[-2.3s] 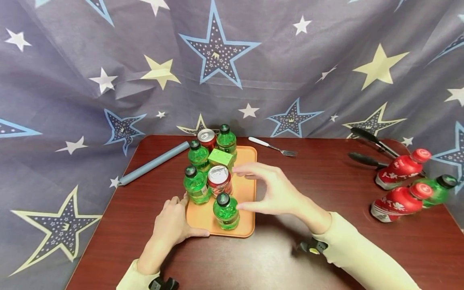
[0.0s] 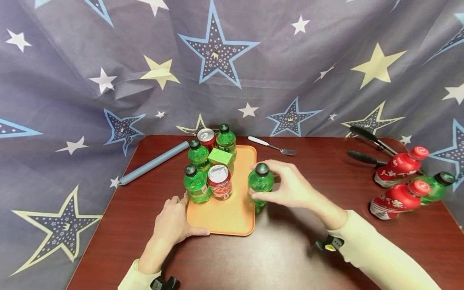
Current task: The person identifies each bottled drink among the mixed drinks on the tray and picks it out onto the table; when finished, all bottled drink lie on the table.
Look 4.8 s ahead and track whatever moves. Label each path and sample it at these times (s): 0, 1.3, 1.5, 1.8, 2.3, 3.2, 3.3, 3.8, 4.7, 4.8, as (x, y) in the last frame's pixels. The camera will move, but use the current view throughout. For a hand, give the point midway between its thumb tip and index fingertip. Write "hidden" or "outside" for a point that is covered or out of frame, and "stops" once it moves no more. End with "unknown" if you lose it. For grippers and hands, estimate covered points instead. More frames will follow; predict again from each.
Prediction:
green soda bottle with black cap: (261, 185) (359, 152) (366, 153) (371, 157) (372, 165) (372, 173) (372, 174) (374, 175) (371, 176) (371, 176)
right hand: (247, 183) (349, 144) (355, 147) (361, 148) (362, 155) (364, 165) (365, 166) (366, 167) (340, 119) (332, 113)

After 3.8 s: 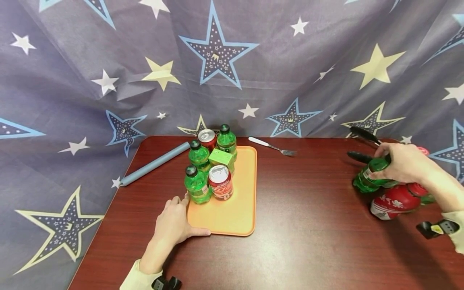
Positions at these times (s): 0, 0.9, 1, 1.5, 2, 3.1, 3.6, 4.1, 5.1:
green soda bottle with black cap: (226, 142) (226, 142) (226, 142) (226, 142) (226, 142) (226, 142) (226, 141) (227, 141) (259, 126)
right hand: (366, 167) (340, 120) (332, 113) (282, 99) (239, 113) (218, 136) (217, 138) (218, 140) (249, 123)

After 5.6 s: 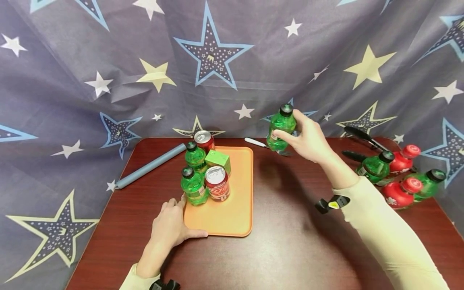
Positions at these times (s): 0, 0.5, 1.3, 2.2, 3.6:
green soda bottle with black cap: (281, 129) (307, 143) (345, 174) (371, 209) (408, 217)
right hand: (272, 126) (298, 139) (336, 170) (366, 203) (402, 206)

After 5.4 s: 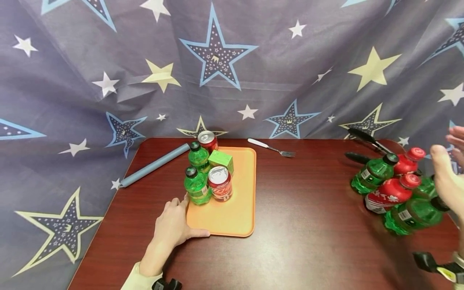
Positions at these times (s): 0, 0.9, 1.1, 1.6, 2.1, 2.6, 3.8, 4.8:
green soda bottle with black cap: (196, 186) (196, 186) (196, 186) (196, 186) (196, 186) (196, 186) (197, 186) (189, 172)
right hand: (430, 132) (299, 111) (271, 116) (212, 140) (189, 159) (184, 170) (179, 184) (177, 168)

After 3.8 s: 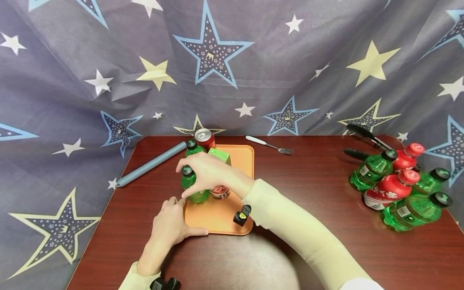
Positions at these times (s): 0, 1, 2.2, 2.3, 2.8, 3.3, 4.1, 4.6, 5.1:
green soda bottle with black cap: (194, 184) (186, 171) (241, 146) (247, 146) (281, 149) (311, 159) (348, 182) (363, 199) (375, 208)
right hand: (176, 184) (174, 168) (227, 145) (234, 144) (268, 145) (299, 155) (336, 175) (353, 190) (365, 199)

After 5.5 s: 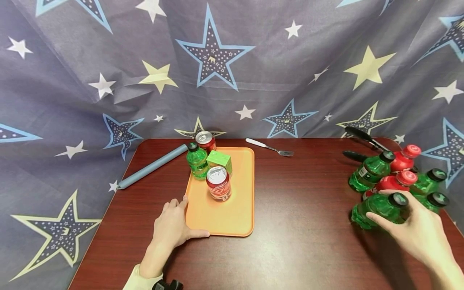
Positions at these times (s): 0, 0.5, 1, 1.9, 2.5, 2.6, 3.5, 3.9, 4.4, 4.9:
right hand: (368, 202) (370, 202) (373, 202) (386, 181) (347, 143) (340, 141) (256, 117) (230, 118) (205, 129) (191, 141)

